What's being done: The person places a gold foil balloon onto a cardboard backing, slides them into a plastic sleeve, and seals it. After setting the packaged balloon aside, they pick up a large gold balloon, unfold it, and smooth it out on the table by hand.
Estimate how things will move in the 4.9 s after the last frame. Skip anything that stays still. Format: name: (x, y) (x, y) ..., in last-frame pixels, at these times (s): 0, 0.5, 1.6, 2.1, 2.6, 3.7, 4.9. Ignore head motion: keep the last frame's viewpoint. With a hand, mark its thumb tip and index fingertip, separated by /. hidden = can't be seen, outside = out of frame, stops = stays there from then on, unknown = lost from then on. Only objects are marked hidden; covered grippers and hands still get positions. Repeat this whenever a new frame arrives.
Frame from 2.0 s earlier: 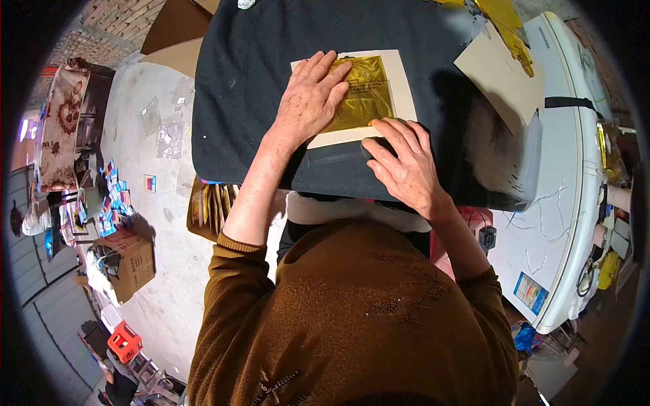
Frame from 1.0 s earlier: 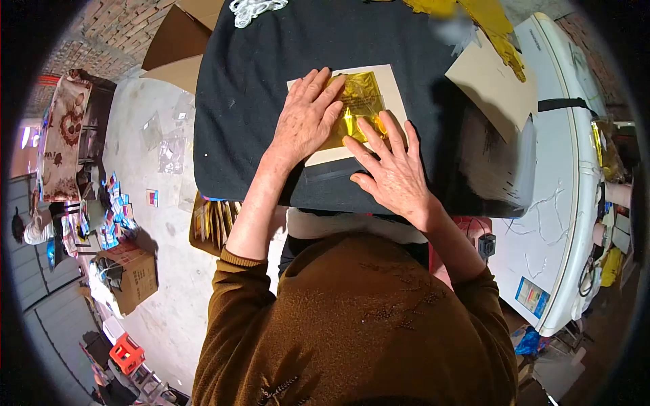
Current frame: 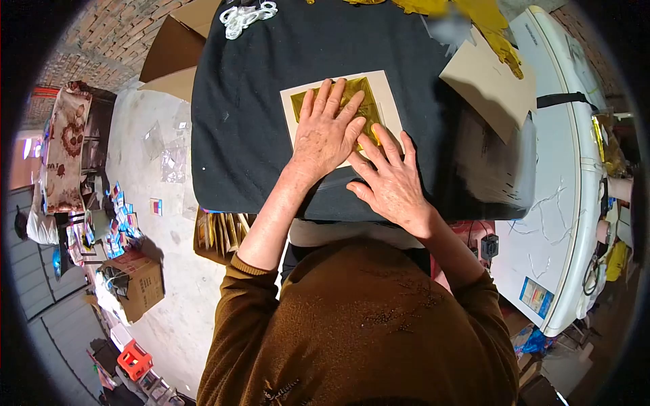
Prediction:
gold foil balloon on cardboard backing in a clear sleeve: (338, 119) (341, 117) (341, 118) (344, 119) (344, 120) (346, 123) (349, 160)
thin clear adhesive liner strip: hidden hidden hidden (410, 168) (410, 161) (339, 252) hidden
left hand: (362, 120)/(359, 94) (356, 115)/(348, 89) (365, 125)/(357, 94) (380, 147)/(359, 95) (380, 149)/(360, 96) (378, 152)/(363, 98) (316, 226)/(318, 205)
right hand: (349, 187)/(349, 154) (352, 185)/(368, 138) (371, 186)/(380, 157) (417, 194)/(414, 175) (419, 184)/(415, 173) (383, 293)/(386, 297) (417, 224)/(420, 207)

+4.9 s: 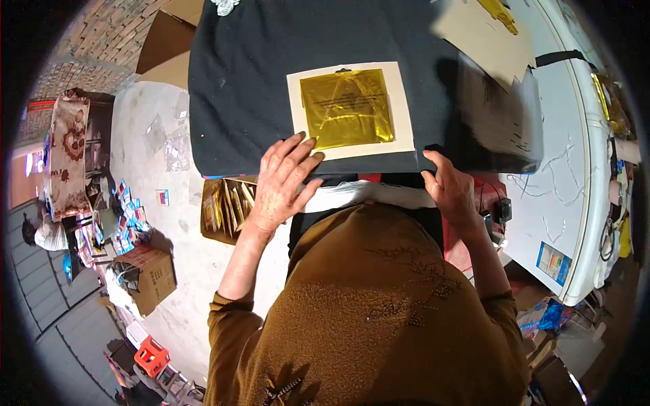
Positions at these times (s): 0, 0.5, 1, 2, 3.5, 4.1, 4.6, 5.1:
gold foil balloon on cardboard backing in a clear sleeve: (348, 110) (346, 123) (339, 130) (324, 138) (327, 123) (205, 212) (232, 210) hidden
left hand: (319, 180)/(320, 156) (312, 167)/(311, 163) (312, 175)/(309, 170) (294, 180)/(284, 176) (333, 175)/(347, 192) (223, 214)/(229, 212) (231, 221)/(237, 225) (154, 166)/(151, 162)
right hand: (425, 175)/(427, 154) (412, 171)/(411, 159) (409, 162)/(413, 170) (397, 161)/(404, 151) (377, 46)/(375, 41) (373, 77)/(375, 73) (374, 52)/(376, 55) outside

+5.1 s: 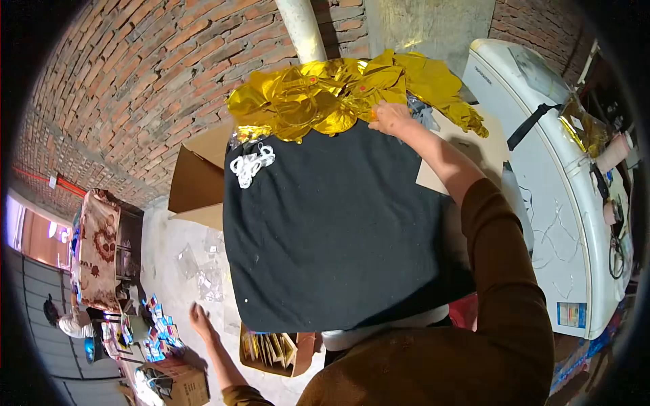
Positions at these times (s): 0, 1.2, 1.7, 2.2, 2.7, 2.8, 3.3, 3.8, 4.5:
gold foil letter A balloon: hidden (380, 86) (381, 47) outside (369, 97) (355, 139) (351, 225) (340, 229) (354, 232)
thin clear adhesive liner strip: hidden hidden hidden hidden hidden (417, 167) (404, 266) hidden hidden
left hand: (198, 306)/(194, 301) (380, 115)/(372, 101) (374, 116)/(372, 104) (388, 95)/(365, 86) (354, 131)/(363, 127) (322, 149)/(340, 141) (290, 214)/(293, 202) (292, 225)/(269, 212) (321, 221)/(322, 212)
right hand: (372, 124)/(376, 114) (365, 83)/(371, 82) (387, 3)/(391, 3) unknown

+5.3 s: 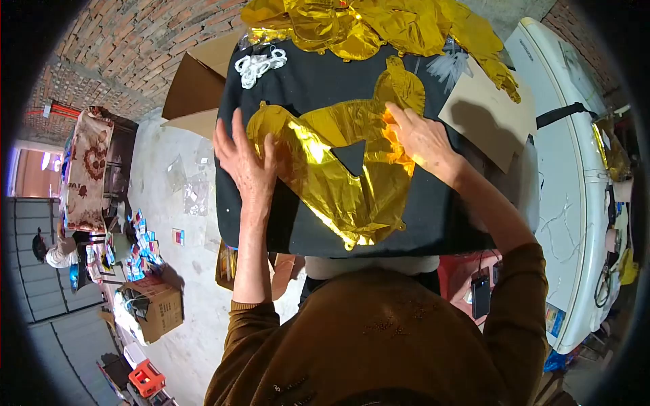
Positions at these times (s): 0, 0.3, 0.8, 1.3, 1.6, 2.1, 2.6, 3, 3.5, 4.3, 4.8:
gold foil letter A balloon: (347, 162) (348, 155) (340, 147) (339, 150) (337, 150) (337, 150) (337, 151) (340, 153) (341, 155) (342, 151) (340, 146)
left hand: (272, 137)/(246, 113) (349, 147)/(337, 116) (368, 164)/(360, 125) (377, 173)/(369, 132) (375, 176)/(361, 140) (377, 174)/(364, 133) (355, 153)/(345, 115) (371, 166)/(365, 131) (375, 172)/(367, 134) (344, 146)/(339, 119) (328, 121)/(334, 112)
right hand: (395, 129)/(391, 107) (372, 217)/(357, 194) (369, 155)/(359, 137) (375, 98)/(375, 74) (298, 153)/(281, 134) (261, 123)/(247, 102) (362, 219)/(356, 183) (360, 278)/(349, 257) (403, 141)/(395, 128) (563, 199)/(564, 202) (480, 67)/(474, 52)

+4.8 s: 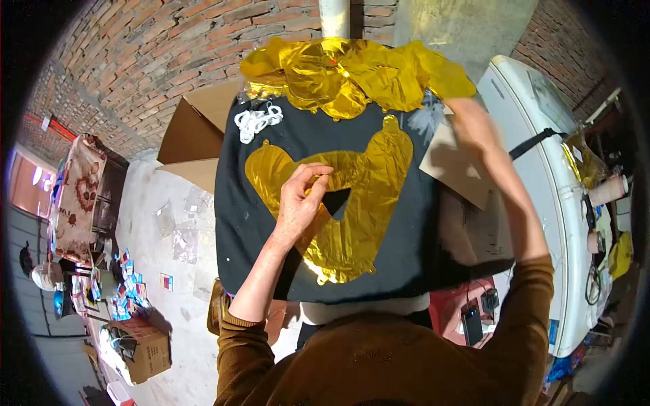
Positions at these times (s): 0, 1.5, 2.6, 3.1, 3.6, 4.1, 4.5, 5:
large gold foil bottle-shaped balloon: hidden (447, 79) (448, 71) (451, 64) (452, 58) (457, 31) (474, 24) (317, 20)
left hand: (325, 179)/(330, 171) (347, 162)/(350, 154) (357, 153)/(361, 143) (462, 98)/(462, 77) (447, 49)/(437, 46) (447, 15)/(446, 13) outside outside
right hand: (455, 118)/(450, 105) (453, 102)/(457, 103) (463, 88)/(468, 84) (462, 71)/(461, 67) (451, 97)/(450, 89) (434, 96)/(437, 84) (433, 97)/(437, 86) (439, 84)/(441, 76)

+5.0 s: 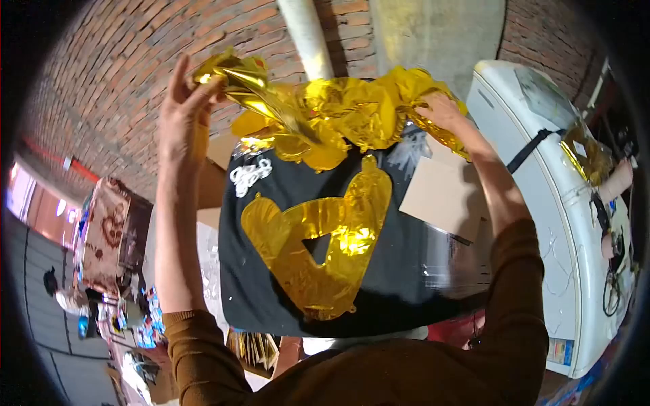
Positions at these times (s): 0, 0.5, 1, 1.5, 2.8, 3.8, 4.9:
large gold foil bottle-shaped balloon: (254, 93) (236, 182) (217, 239) (270, 237) (316, 248) (315, 250) (319, 242)
left hand: (211, 79)/(193, 58) (193, 171)/(189, 133) (193, 225)/(202, 216) (267, 256)/(275, 252) (282, 220)/(296, 202) (332, 261)/(331, 233) (337, 247)/(324, 215)
right hand: (414, 112)/(418, 101) (248, 151)/(251, 136) (152, 174)/(175, 154) (201, 79)/(223, 109) (329, 314)/(317, 301) (337, 315)/(323, 302) (350, 218)/(332, 201)

